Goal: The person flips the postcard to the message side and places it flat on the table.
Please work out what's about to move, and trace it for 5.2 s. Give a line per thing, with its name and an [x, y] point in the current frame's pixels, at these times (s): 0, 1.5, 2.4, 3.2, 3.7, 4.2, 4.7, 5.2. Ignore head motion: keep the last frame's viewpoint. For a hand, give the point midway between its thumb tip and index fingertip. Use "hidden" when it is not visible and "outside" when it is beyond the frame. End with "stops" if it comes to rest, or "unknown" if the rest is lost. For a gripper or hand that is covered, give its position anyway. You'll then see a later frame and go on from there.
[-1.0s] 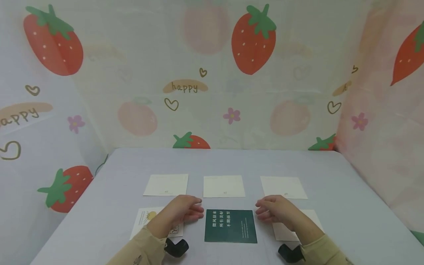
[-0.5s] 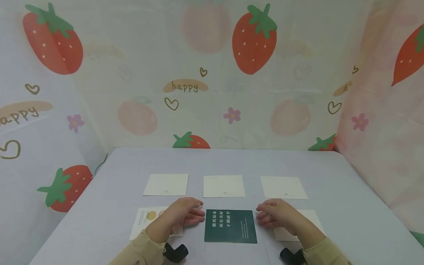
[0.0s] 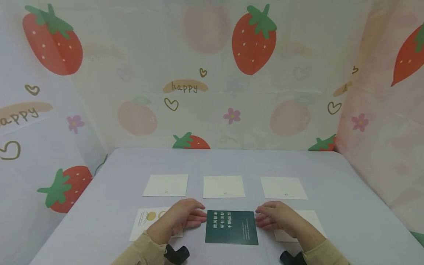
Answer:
dark green postcard with cream back: [231, 227] [232, 225] [232, 222] [232, 222] [233, 222] [230, 219] [228, 217] [227, 215]
left hand: [201, 201] [200, 201] [200, 202] [201, 202] [203, 206] [203, 211] [202, 209] [202, 206]

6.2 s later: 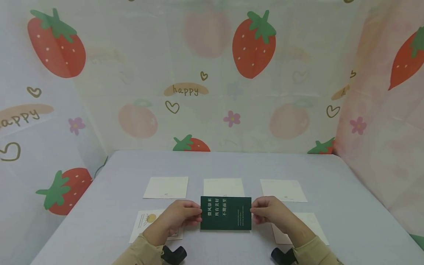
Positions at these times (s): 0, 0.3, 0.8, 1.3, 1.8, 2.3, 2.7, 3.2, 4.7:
dark green postcard with cream back: [226, 213] [226, 212] [226, 211] [226, 212] [227, 214] [226, 213] [226, 212] [226, 211] [225, 222]

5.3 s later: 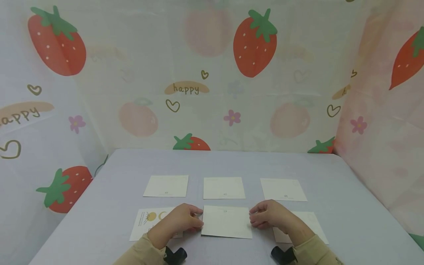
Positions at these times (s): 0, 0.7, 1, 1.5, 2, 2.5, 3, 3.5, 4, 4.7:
left hand: [202, 213] [200, 212] [195, 209] [180, 204] [165, 203] [149, 204] [138, 206] [134, 203] [136, 203] [139, 202]
right hand: [245, 210] [244, 208] [241, 204] [227, 196] [212, 194] [200, 199] [190, 204] [187, 208] stops

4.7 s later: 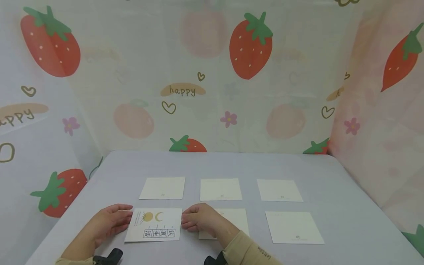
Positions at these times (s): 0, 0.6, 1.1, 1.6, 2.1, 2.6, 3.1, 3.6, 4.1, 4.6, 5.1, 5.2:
white postcard with gold sun and moon: [154, 225] [154, 224] [154, 224] [153, 221] [154, 219] [155, 218] [157, 216] [159, 214] [159, 213] stops
right hand: [181, 211] [181, 212] [181, 211] [180, 211] [181, 210] [182, 211] [183, 209] [184, 207] [185, 205] stops

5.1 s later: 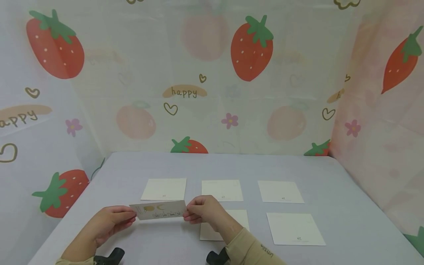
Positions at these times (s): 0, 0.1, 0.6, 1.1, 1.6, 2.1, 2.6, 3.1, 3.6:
white postcard with gold sun and moon: [158, 210] [158, 211] [160, 213] [161, 214] [161, 214] [159, 216] [155, 223] stops

